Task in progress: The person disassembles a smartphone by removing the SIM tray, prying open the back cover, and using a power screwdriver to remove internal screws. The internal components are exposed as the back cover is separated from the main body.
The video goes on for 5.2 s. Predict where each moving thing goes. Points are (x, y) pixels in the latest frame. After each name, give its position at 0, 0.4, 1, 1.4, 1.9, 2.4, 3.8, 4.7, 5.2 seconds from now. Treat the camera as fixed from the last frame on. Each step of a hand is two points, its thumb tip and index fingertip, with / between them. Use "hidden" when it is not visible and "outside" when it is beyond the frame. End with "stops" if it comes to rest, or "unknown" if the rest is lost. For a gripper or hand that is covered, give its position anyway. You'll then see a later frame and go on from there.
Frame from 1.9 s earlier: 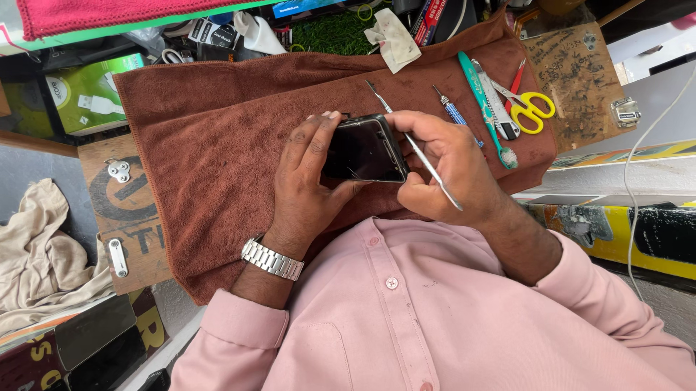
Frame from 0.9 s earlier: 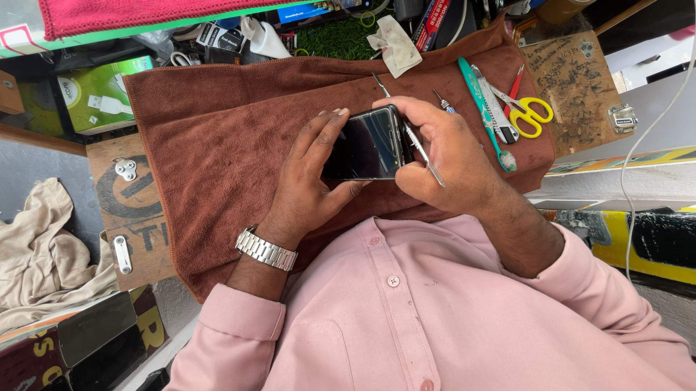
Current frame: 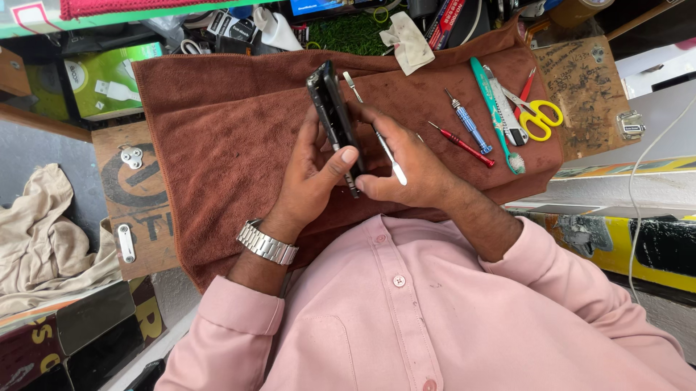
black smartphone main body: (332, 128) (336, 130) (331, 130) (331, 135) (324, 133) (311, 132) (242, 120) (246, 120) (250, 120)
black phone back cover: (343, 122) (348, 125) (371, 112) (389, 111) (389, 116) (379, 132) (347, 142) stops
metal pry tool: (376, 130) (374, 130) (400, 136) (430, 133) (431, 125) (420, 136) (369, 146) stops
silver-black foil sheet: hidden hidden hidden (342, 140) (331, 143) (317, 143) (254, 126) (258, 127) (260, 126)
left hand: (349, 153)/(326, 98) (357, 155)/(331, 98) (347, 146)/(339, 113) (338, 148)/(341, 122) (308, 128)/(335, 112) (266, 117)/(327, 103) (187, 116)/(254, 92) (195, 113)/(253, 91) (202, 115)/(256, 92)
right hand: (363, 186)/(352, 104) (370, 169)/(352, 104) (389, 155)/(369, 109) (413, 149)/(382, 114) (407, 131)/(394, 113) (399, 141)/(395, 122) (348, 174)/(350, 146) (359, 159)/(350, 147) (358, 155)/(351, 149)

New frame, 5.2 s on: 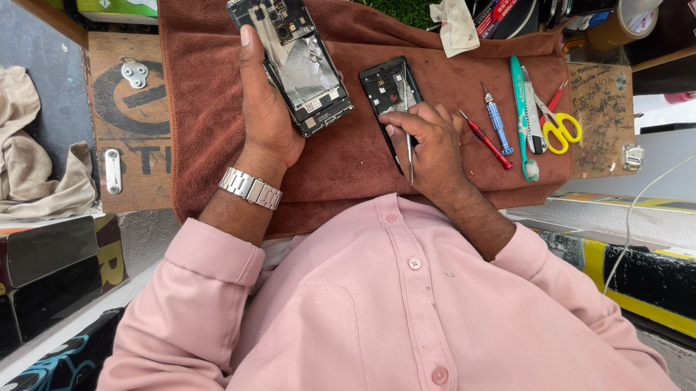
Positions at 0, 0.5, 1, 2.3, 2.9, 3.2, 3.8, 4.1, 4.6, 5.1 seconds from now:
black smartphone main body: (291, 61) (290, 61) (290, 65) (298, 67) (220, 45) (126, 23) (303, 41) (401, 100) (407, 104) (399, 101)
black phone back cover: (397, 109) (394, 106) (392, 108) (386, 103) (349, 78) (271, 81) stops
metal pry tool: (408, 122) (403, 123) (397, 121) (381, 130) (334, 119) (264, 85) (474, 100) (563, 54) stops
silver-black foil sheet: (301, 71) (300, 70) (300, 71) (301, 70) (222, 47) (140, 29) (312, 55) (401, 110) (404, 120) (397, 116)
left hand: (245, 40)/(301, 32) (245, 41)/(303, 34) (246, 35)/(308, 35) (244, 38)/(304, 38) (129, 31)/(217, 4) (3, 14)/outside (230, 16)/(324, 12) (374, 69)/(420, 86) (385, 72)/(421, 96) (382, 62)/(414, 91)
right hand: (390, 128)/(383, 120) (388, 134)/(382, 122) (387, 130)/(378, 122) (368, 142)/(370, 125) (335, 129)/(330, 113) (286, 115)/(274, 103) (485, 132)/(459, 97) (454, 114)/(462, 58) (417, 117)/(422, 90) (417, 136)/(418, 129)

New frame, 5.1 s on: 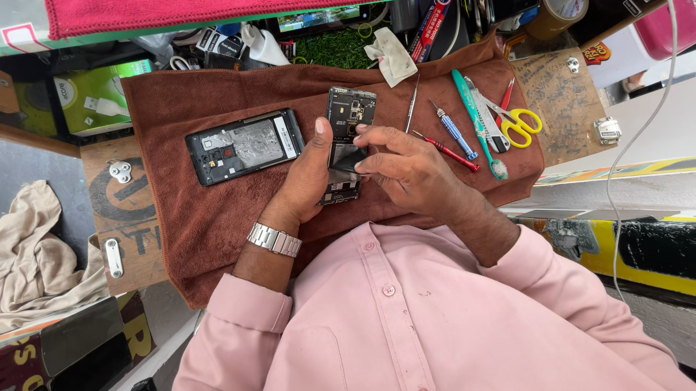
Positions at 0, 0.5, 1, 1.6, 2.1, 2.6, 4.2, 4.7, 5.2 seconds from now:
silver-black foil sheet: (345, 161) (343, 158) (342, 147) (344, 145) (359, 144) (343, 143) hidden hidden hidden
left hand: (318, 120)/(362, 132) (309, 116)/(360, 133) (306, 118)/(354, 136) (322, 122)/(360, 134) (323, 119)/(365, 137) (316, 118)/(360, 139) (355, 124)/(368, 134) (357, 124)/(371, 131) (345, 126)/(358, 133)
right hand: (365, 174)/(363, 170) (378, 160)/(393, 124) (331, 187)/(339, 160) (353, 163)/(354, 155) (374, 137)/(370, 133) (363, 170)/(367, 152) unknown

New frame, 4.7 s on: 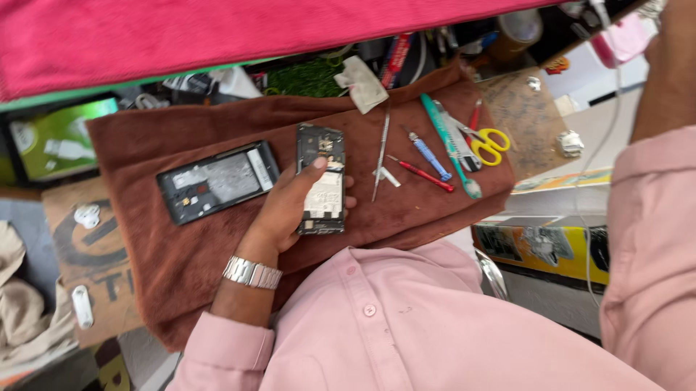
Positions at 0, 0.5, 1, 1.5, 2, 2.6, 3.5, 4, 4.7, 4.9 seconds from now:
black smartphone main body: (321, 179) (305, 181) stops

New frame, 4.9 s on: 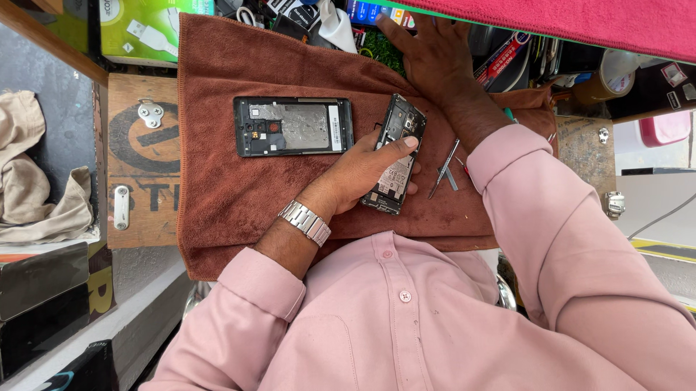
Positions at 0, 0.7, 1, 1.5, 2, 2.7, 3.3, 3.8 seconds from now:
right hand: (413, 46)/(383, 22) (402, 39)/(369, 15) (403, 37)/(370, 16) (459, 26)/(470, 8) (428, 33)/(449, 5) (408, 67)/(398, 21) (423, 57)/(424, 36) (414, 64)/(417, 28)

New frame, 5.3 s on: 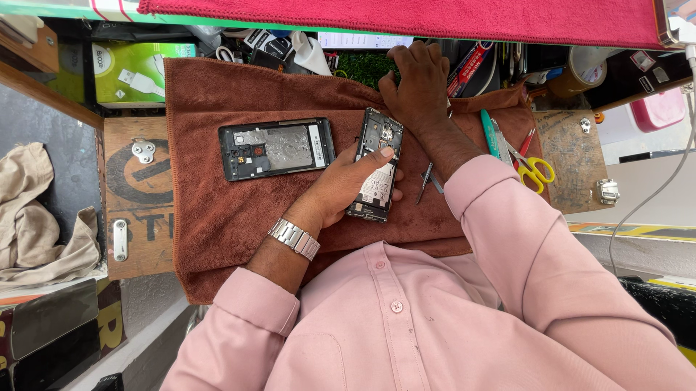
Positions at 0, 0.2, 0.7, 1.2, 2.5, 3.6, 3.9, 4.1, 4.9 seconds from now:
right hand: (391, 75)/(394, 56) (391, 76)/(391, 56) (368, 67)/(340, 40) (371, 64)/(350, 18) (383, 68)/(389, 28) (383, 71)/(404, 27) (384, 71)/(402, 26) (383, 73)/(388, 32) (385, 68)/(415, 30)

